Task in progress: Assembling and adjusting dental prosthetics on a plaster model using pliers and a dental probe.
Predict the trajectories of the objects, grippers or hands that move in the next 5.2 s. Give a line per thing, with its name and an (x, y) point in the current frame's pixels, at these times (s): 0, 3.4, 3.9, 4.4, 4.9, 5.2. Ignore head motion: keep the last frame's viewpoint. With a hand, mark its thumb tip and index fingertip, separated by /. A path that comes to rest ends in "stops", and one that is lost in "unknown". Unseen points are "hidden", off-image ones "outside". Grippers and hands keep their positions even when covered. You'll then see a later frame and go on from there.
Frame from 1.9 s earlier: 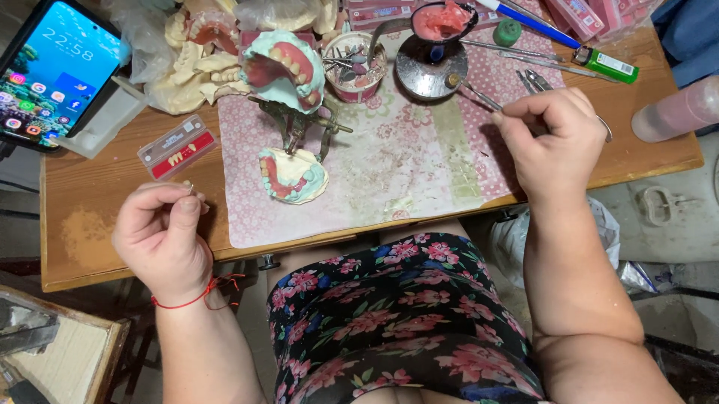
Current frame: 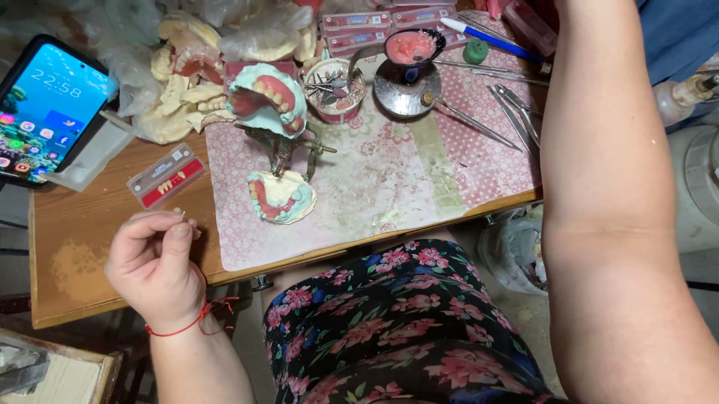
small artificial tooth: (180, 213) (193, 221) (194, 220) (196, 224) (189, 223) (158, 223)
left hand: (184, 219)/(173, 223) (192, 224)/(183, 227) (194, 223)/(184, 227) (195, 227)/(186, 230) (186, 227)/(181, 230) (160, 229)/(158, 232)

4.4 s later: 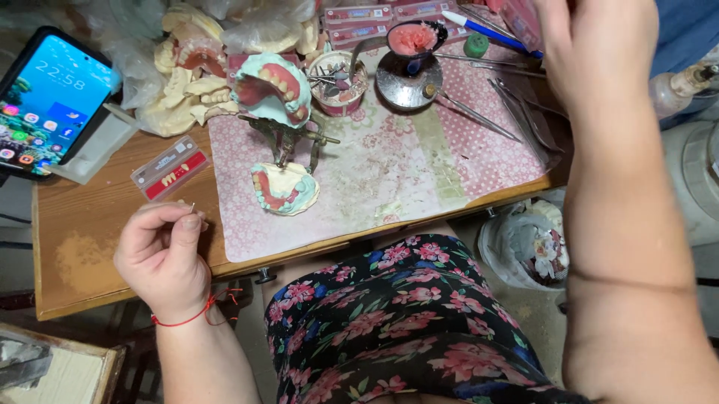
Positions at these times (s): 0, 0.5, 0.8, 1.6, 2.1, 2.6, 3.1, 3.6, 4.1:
metal dental wax spatula: (480, 117) (480, 117) (480, 117) (480, 117) (480, 117) (480, 117) (478, 112) (529, 103) (489, 97)
small artificial tooth: (193, 208) (186, 205) (155, 205) (151, 204) (160, 206) (164, 205) (166, 204) (173, 200) (173, 201)
left hand: (192, 211)/(183, 213) (184, 209)/(179, 213) (157, 211)/(155, 214) (150, 211)/(157, 214) (161, 211)/(167, 221) (164, 212)/(169, 218) (167, 209)/(167, 215) (174, 206)/(172, 210) (174, 206)/(171, 210)
right hand: outside/(572, 7) (496, 116)/(515, 132) (513, 109)/(533, 105) (506, 114)/(526, 100) (510, 116)/(523, 105) (494, 123)/(507, 117) (500, 124)/(495, 122) (531, 111)/(517, 87) (468, 99)/(459, 90)

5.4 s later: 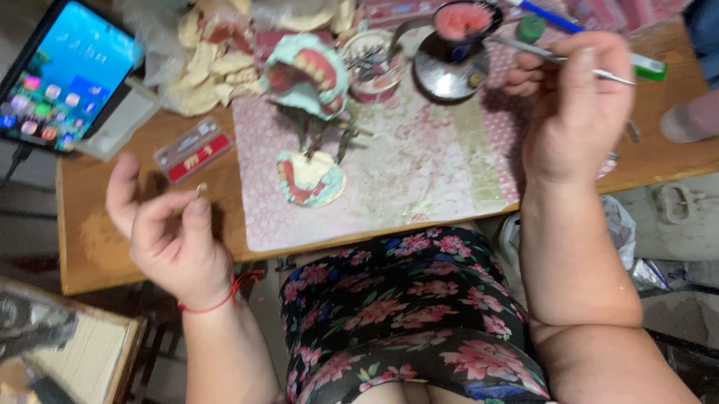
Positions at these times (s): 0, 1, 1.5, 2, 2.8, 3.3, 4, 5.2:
metal dental wax spatula: (559, 58) (367, 229) (378, 217) (564, 59) (547, 89) (364, 226) (365, 226) (551, 63)
small artificial tooth: (200, 191) (215, 190) stops
left hand: (197, 196)/(195, 198) (213, 198)/(215, 202) (215, 197)/(216, 199) (215, 194)/(213, 203) stops
right hand: (585, 46)/(565, 50) (376, 244)/(362, 231) (386, 230)/(371, 219) (602, 51)/(576, 51) (577, 93)/(557, 80) (375, 243)/(361, 227) (372, 241)/(357, 230) (563, 51)/(547, 51)

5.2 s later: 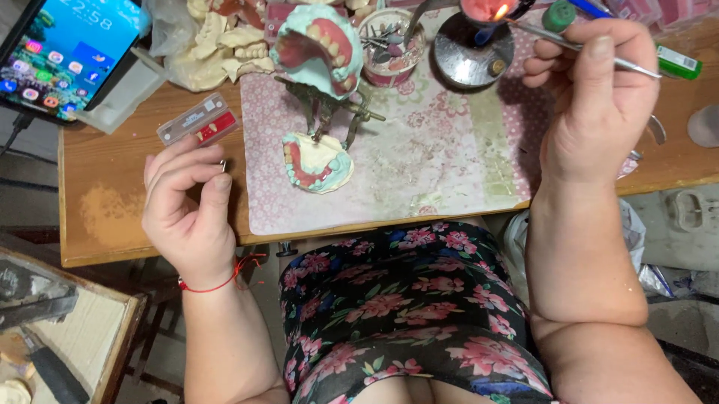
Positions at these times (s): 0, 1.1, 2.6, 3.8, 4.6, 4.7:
metal dental wax spatula: (585, 49) (370, 218) (372, 216) (658, 43) (526, 110) (526, 110)
small artificial tooth: (224, 165) (226, 164) (226, 164) (225, 164) (316, 200) (324, 206)
left hand: (221, 168)/(220, 179) (223, 171)/(224, 176) (222, 173)/(225, 177) (224, 168)/(220, 178) (310, 201)/(314, 205) (319, 204)/(321, 207)
right hand: (601, 36)/(581, 37) (384, 228)/(369, 217) (385, 225)/(369, 213) (678, 43)/(642, 28) (495, 123)/(494, 125) (399, 177)/(403, 173)

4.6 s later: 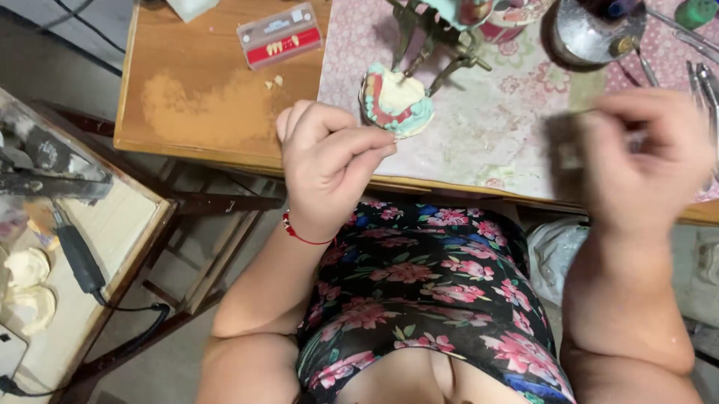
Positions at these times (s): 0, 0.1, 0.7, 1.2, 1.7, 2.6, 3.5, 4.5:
left hand: (387, 137)/(392, 141) (396, 142)/(398, 145) (377, 145)/(373, 154) (403, 136)/(392, 121) (400, 132)/(392, 119) (394, 133)/(391, 121) (394, 128)/(388, 117) (391, 134)/(392, 124)
right hand: (597, 107)/(598, 108) (483, 137)/(486, 135) (424, 134)/(425, 139) (412, 126)/(408, 127) (422, 118)/(418, 111) (423, 127)/(419, 125) (423, 129)/(417, 126) (415, 129)/(403, 129)

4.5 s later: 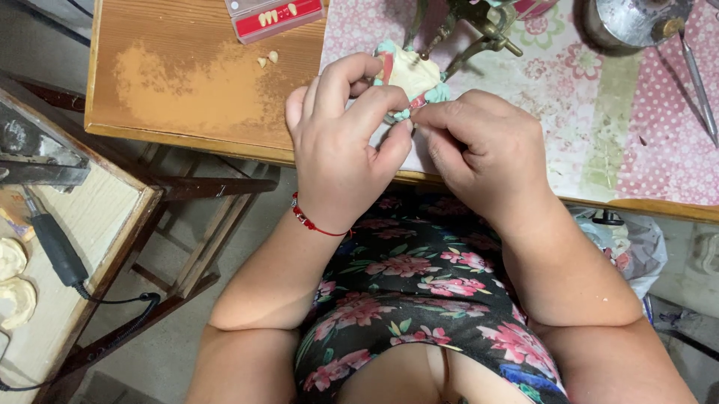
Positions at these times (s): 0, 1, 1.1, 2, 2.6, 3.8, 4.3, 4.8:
left hand: (403, 125)/(405, 114) (408, 121)/(409, 97) (408, 122)/(412, 101) (410, 120)/(403, 104) stops
right hand: (429, 120)/(415, 119) (446, 114)/(443, 113) (445, 116)/(441, 113) (443, 117)/(438, 114) (440, 120)/(437, 117) (425, 134)/(416, 128) (431, 129)/(415, 120) (434, 128)/(415, 120)

